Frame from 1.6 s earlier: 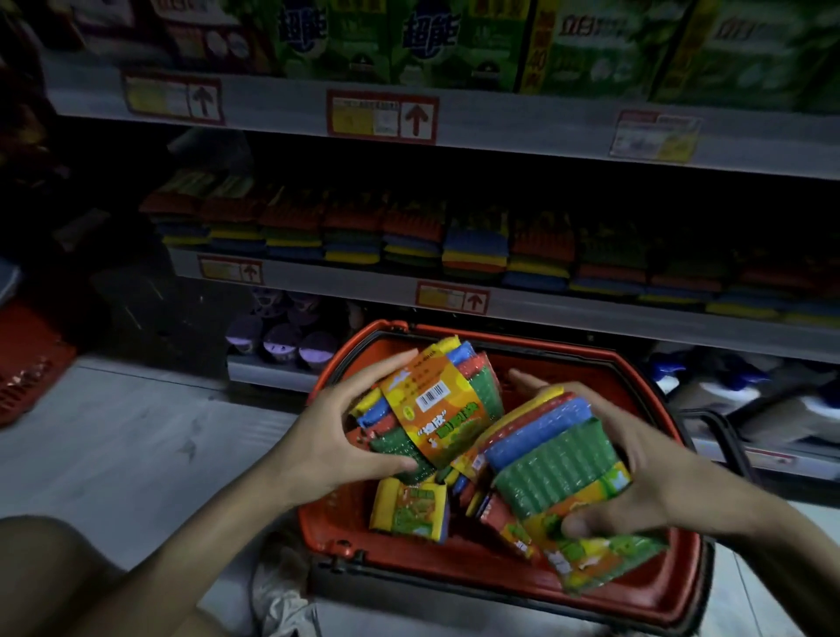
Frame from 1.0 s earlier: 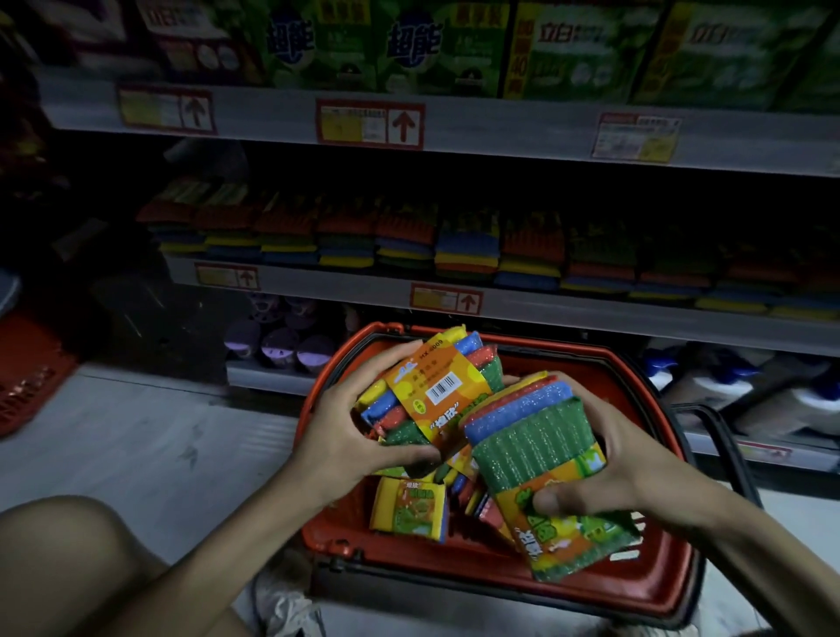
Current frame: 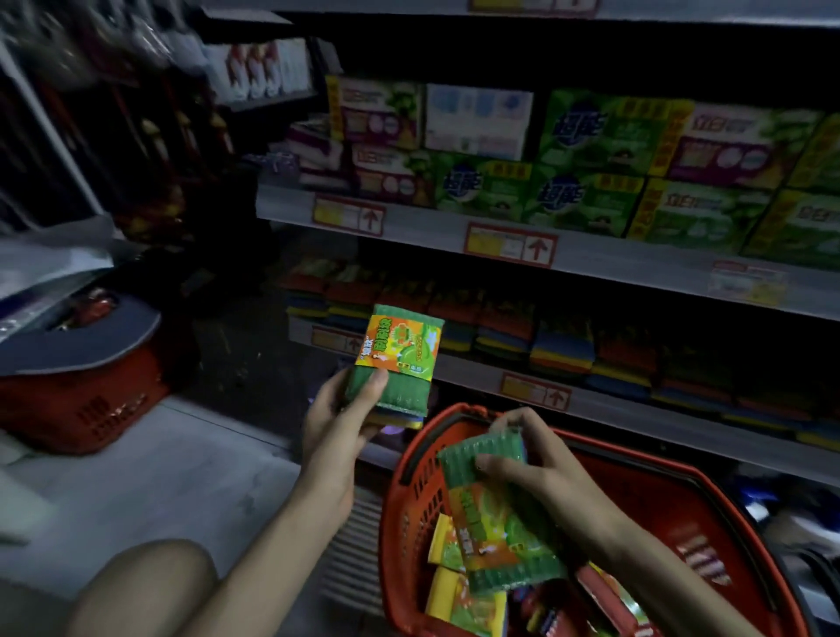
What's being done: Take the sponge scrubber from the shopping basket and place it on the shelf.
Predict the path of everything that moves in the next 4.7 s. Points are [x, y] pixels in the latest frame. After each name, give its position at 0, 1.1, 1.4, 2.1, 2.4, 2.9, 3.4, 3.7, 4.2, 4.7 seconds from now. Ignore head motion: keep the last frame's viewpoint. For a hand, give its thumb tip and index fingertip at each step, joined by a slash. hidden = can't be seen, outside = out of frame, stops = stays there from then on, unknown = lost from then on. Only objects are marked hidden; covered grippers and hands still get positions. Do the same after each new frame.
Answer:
green-topped sponge scrubber pack: [396, 363] [297, 305] [282, 293] [270, 261] [291, 268] [302, 263] stops
green-topped sponge scrubber pack: [499, 512] [291, 420] [275, 400] [250, 359] [265, 345] [278, 333] [275, 329] [279, 332] [279, 329] [288, 341]
left hand: [384, 379]/[377, 369] [264, 302]/[257, 297] [250, 295]/[241, 291] [229, 286]/[229, 274] [253, 309]/[251, 266] [268, 296]/[262, 274] [270, 282]/[265, 272] [274, 279]/[263, 271] [271, 276]/[257, 267] [254, 280]/[252, 257]
right hand: [472, 463]/[493, 440] [278, 355]/[303, 317] [270, 346]/[294, 305] [242, 304]/[278, 261] [255, 287]/[295, 254] [276, 279]/[294, 268] [268, 274]/[286, 275] [270, 276]/[290, 272] [276, 278]/[289, 272] [282, 281]/[307, 258]

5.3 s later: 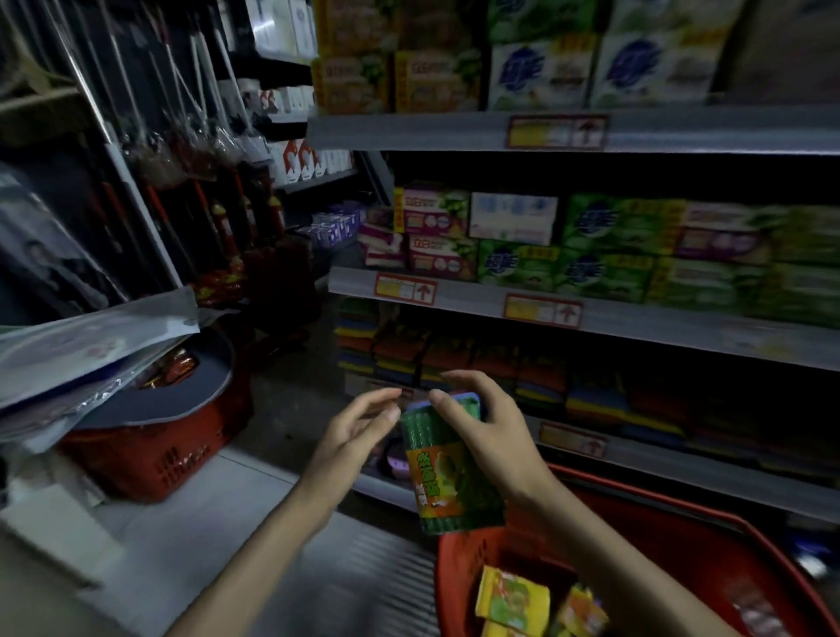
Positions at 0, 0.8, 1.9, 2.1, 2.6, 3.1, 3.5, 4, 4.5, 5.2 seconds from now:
green-topped sponge scrubber pack: [449, 466] [531, 463] [418, 431] [378, 431] [369, 409] [401, 348] [394, 332] stops
left hand: [395, 407]/[406, 391] [517, 459]/[516, 461] [397, 422]/[396, 414] [352, 397]/[362, 404] [354, 360]/[362, 366] [351, 366]/[357, 366] [361, 355]/[365, 341] [364, 345]/[364, 325] [365, 341]/[361, 323] [360, 346]/[359, 332]
right hand: [433, 389]/[438, 374] [550, 501]/[596, 409] [415, 437]/[443, 412] [422, 424]/[423, 416] [390, 421]/[395, 432] [400, 374]/[401, 375] [396, 350]/[397, 352] [402, 332]/[400, 333] [404, 333]/[398, 338] [415, 346]/[412, 342]

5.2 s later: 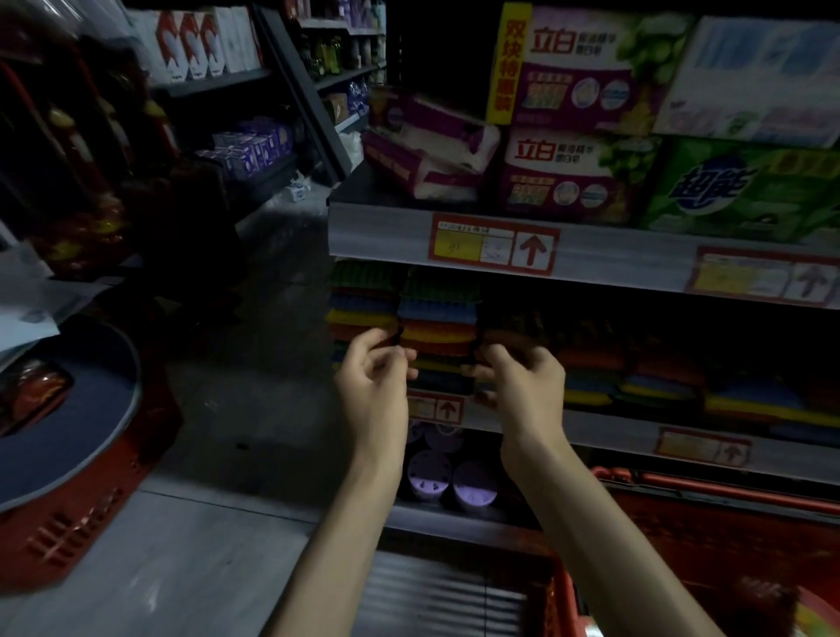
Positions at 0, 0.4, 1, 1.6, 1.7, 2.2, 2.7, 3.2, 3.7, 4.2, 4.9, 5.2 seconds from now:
red-topped sponge scrubber pack: [816, 616] [816, 616] [816, 616] [816, 616] [816, 616] [816, 616] [816, 616] outside outside [742, 617] [652, 614] [633, 609]
left hand: [394, 349]/[388, 324] [402, 353]/[385, 333] [408, 356]/[385, 330] [437, 378]/[433, 354] [463, 397]/[460, 370] [702, 610]/[705, 550] outside outside outside/[796, 589] outside/[787, 613] outside/[692, 573] outside/[661, 571]
right hand: [491, 343]/[488, 337] [479, 348]/[477, 337] [468, 352]/[468, 341] [497, 372]/[508, 338] [515, 385]/[526, 348] [824, 599]/[799, 498] outside outside outside outside outside outside/[788, 626]

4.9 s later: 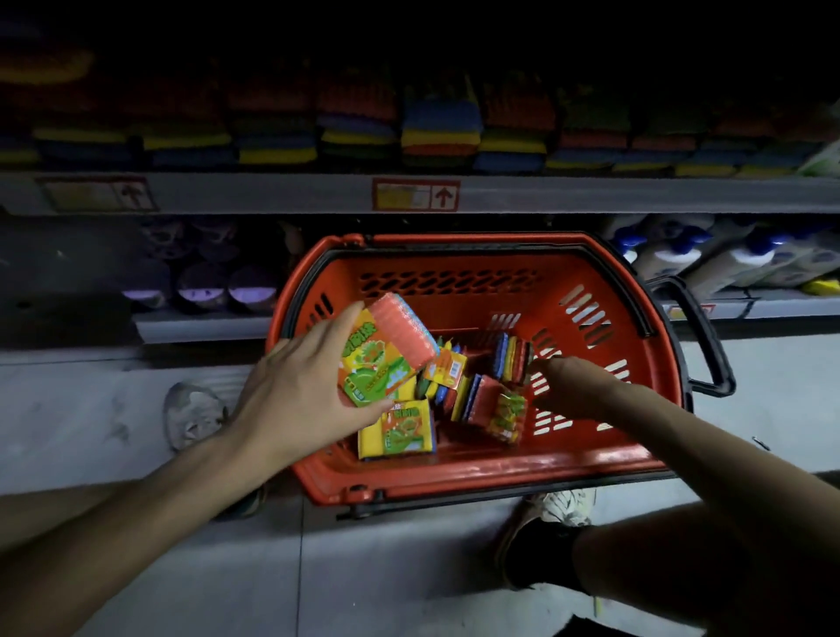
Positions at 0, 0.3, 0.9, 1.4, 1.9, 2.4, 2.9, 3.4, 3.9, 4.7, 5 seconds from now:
red-topped sponge scrubber pack: [385, 349] [381, 352] [379, 353] [383, 343] [354, 253] [352, 239] [351, 264] [351, 231] [365, 254] [375, 264] [340, 241]
blue-topped sponge scrubber pack: [512, 357] [510, 358] [526, 349] [503, 313] [480, 320] [474, 292] [493, 336] [453, 369] [474, 337] [476, 411] [501, 396]
left hand: [394, 405]/[360, 299] [381, 402]/[353, 308] [381, 397]/[348, 307] [392, 397]/[351, 291] [364, 258]/[306, 213] [305, 224]/[323, 191] [377, 245]/[339, 207] [337, 173]/[277, 171] [345, 304]/[309, 184] [390, 321]/[334, 202] [333, 218]/[311, 198]
right hand: [535, 400]/[527, 374] [512, 389]/[507, 339] [495, 362]/[492, 360] [535, 319]/[511, 291] [515, 272]/[474, 219] [465, 171]/[459, 206] [443, 222]/[438, 248] [396, 230]/[393, 261] [435, 286]/[443, 183] [401, 355]/[414, 251] [436, 291]/[430, 223]

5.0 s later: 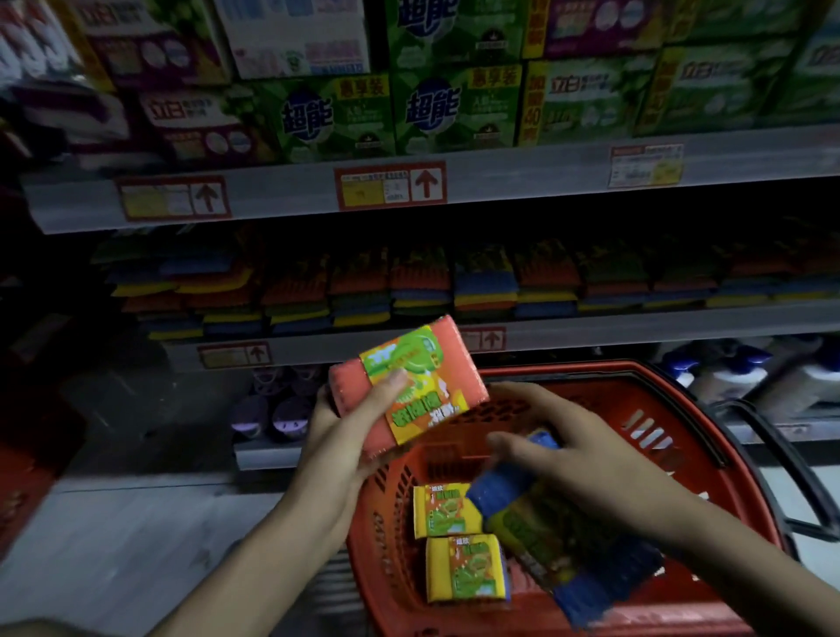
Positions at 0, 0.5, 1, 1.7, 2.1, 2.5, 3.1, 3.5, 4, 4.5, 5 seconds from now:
red-topped sponge scrubber pack: [408, 385] [420, 392] [410, 376] [383, 400] [354, 379] [379, 357] [378, 370] [379, 354] [294, 348] [269, 314] [301, 280]
blue-topped sponge scrubber pack: [562, 532] [548, 535] [542, 449] [483, 409] [422, 422] [458, 416] [464, 471] [499, 469] [470, 516] [329, 549] [296, 482]
left hand: [407, 383]/[390, 363] [409, 378]/[394, 372] [386, 369]/[395, 367] [370, 392]/[398, 409] [341, 376]/[378, 385] [364, 380]/[360, 372] [350, 390]/[373, 378] [334, 373]/[354, 365] [260, 377]/[270, 379] [225, 343]/[220, 358] [244, 321]/[238, 298]
right hand: [488, 435]/[480, 377] [484, 423]/[471, 359] [551, 347]/[528, 394] [470, 463]/[486, 351] [406, 511]/[444, 451] [437, 431]/[478, 338] [454, 407]/[482, 404] [473, 381]/[502, 401] [396, 449]/[397, 390] [256, 450]/[282, 356] [261, 414]/[300, 340]

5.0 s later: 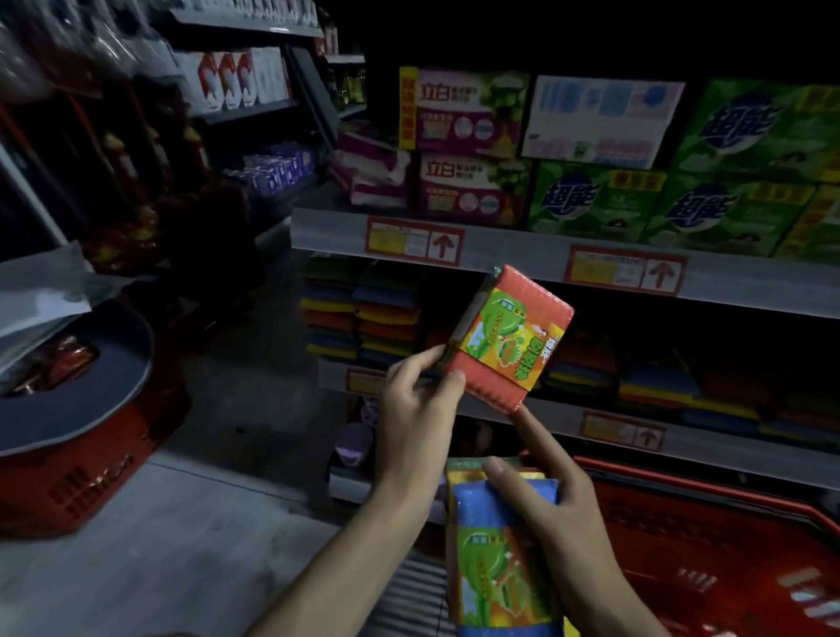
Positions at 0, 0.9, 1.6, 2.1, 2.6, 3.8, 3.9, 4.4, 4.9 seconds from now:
red-topped sponge scrubber pack: [509, 338] [466, 317] [458, 314] stops
blue-topped sponge scrubber pack: [504, 554] [467, 465] [472, 432] [474, 430] [469, 442] [398, 410] [398, 409] [434, 415] [598, 437]
left hand: [458, 366]/[454, 342] [428, 380]/[419, 330] [415, 361]/[406, 321] [417, 352]/[401, 317] [452, 356]/[454, 361] [400, 367]/[397, 373] [402, 366]/[397, 372] [438, 366]/[415, 378] [577, 432]/[547, 384]
right hand: [480, 469]/[508, 399] [459, 394]/[492, 342] [459, 359]/[493, 323] [457, 355]/[495, 319] [474, 365]/[479, 343] [475, 344]/[476, 355] [478, 346]/[479, 356] [506, 390]/[492, 388] [634, 508]/[642, 412]

